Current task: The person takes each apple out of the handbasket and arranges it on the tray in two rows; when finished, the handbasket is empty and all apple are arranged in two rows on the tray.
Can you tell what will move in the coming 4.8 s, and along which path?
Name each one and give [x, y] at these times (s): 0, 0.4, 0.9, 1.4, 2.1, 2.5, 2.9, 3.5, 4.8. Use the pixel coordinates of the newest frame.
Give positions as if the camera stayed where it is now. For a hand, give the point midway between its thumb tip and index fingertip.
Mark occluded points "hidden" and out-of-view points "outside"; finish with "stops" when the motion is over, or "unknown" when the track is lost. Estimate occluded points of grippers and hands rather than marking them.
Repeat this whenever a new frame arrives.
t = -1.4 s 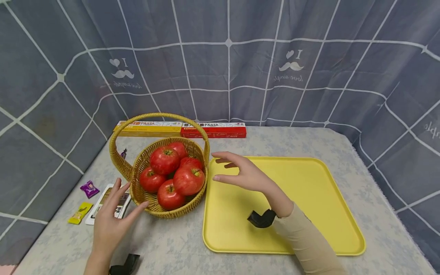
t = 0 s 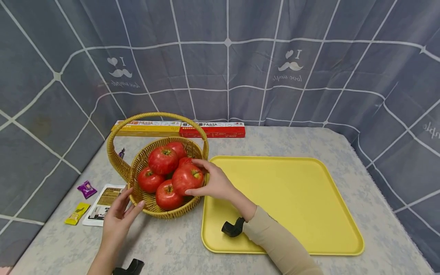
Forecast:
red apple: [188, 179] [200, 178] [232, 153] [225, 159] [222, 163] stops
red apple: [169, 196] [169, 196] [169, 196] [169, 196] [169, 196] [169, 196] [169, 196] [170, 195] [223, 165]
right hand: [186, 175] [196, 175] [228, 149] [220, 155] [218, 152] [202, 158] [171, 181] [161, 190] [220, 165]

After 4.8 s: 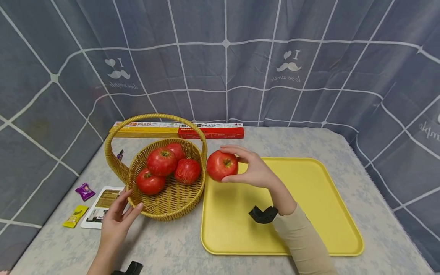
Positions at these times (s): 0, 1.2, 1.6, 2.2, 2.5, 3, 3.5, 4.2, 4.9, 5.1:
red apple: [222, 166] [270, 162] stops
red apple: [162, 162] [162, 162] [162, 162] [162, 162] [162, 162] [162, 161] [161, 162] [200, 164] [279, 139] [287, 140]
right hand: [219, 166] [265, 157] [267, 152] [219, 154] [179, 159] [160, 156] [158, 160] [195, 162] [276, 135] [285, 136]

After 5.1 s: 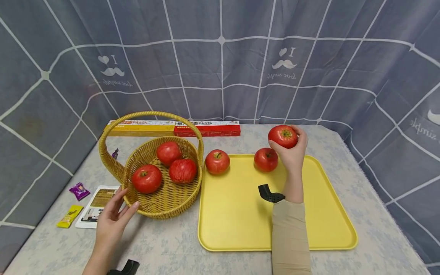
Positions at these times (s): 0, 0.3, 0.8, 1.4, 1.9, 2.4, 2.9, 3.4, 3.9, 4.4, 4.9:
red apple: [283, 137] [297, 146] [308, 158] [310, 161] stops
red apple: [183, 171] [183, 171] [183, 171] [183, 171] [183, 171] [182, 171] [177, 174] [171, 182] [175, 178] [207, 189] [217, 212]
right hand: [281, 133] [296, 141] [307, 152] [316, 138] [245, 129] [171, 168] [166, 166] [164, 177] [169, 175] [201, 190] [212, 215]

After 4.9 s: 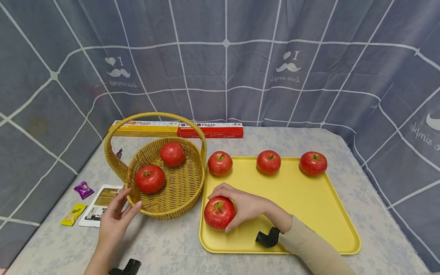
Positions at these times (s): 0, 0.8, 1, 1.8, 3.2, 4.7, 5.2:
red apple: [173, 154] [173, 154] [173, 154] [171, 155] [176, 173] [274, 206] [277, 219]
right hand: [214, 216] [213, 221] [204, 197] [160, 153] [167, 175] [269, 200] [272, 209]

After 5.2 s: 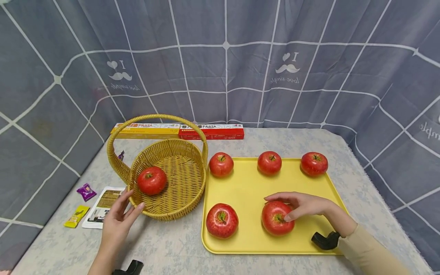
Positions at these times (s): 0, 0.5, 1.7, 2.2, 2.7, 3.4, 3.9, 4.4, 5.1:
red apple: [151, 180] [151, 180] [151, 180] [152, 181] [152, 183] [161, 177] [252, 170] [323, 195] [331, 215]
right hand: [274, 210] [268, 191] [141, 170] [140, 178] [144, 184] [156, 177] [249, 172] [323, 193] [329, 212]

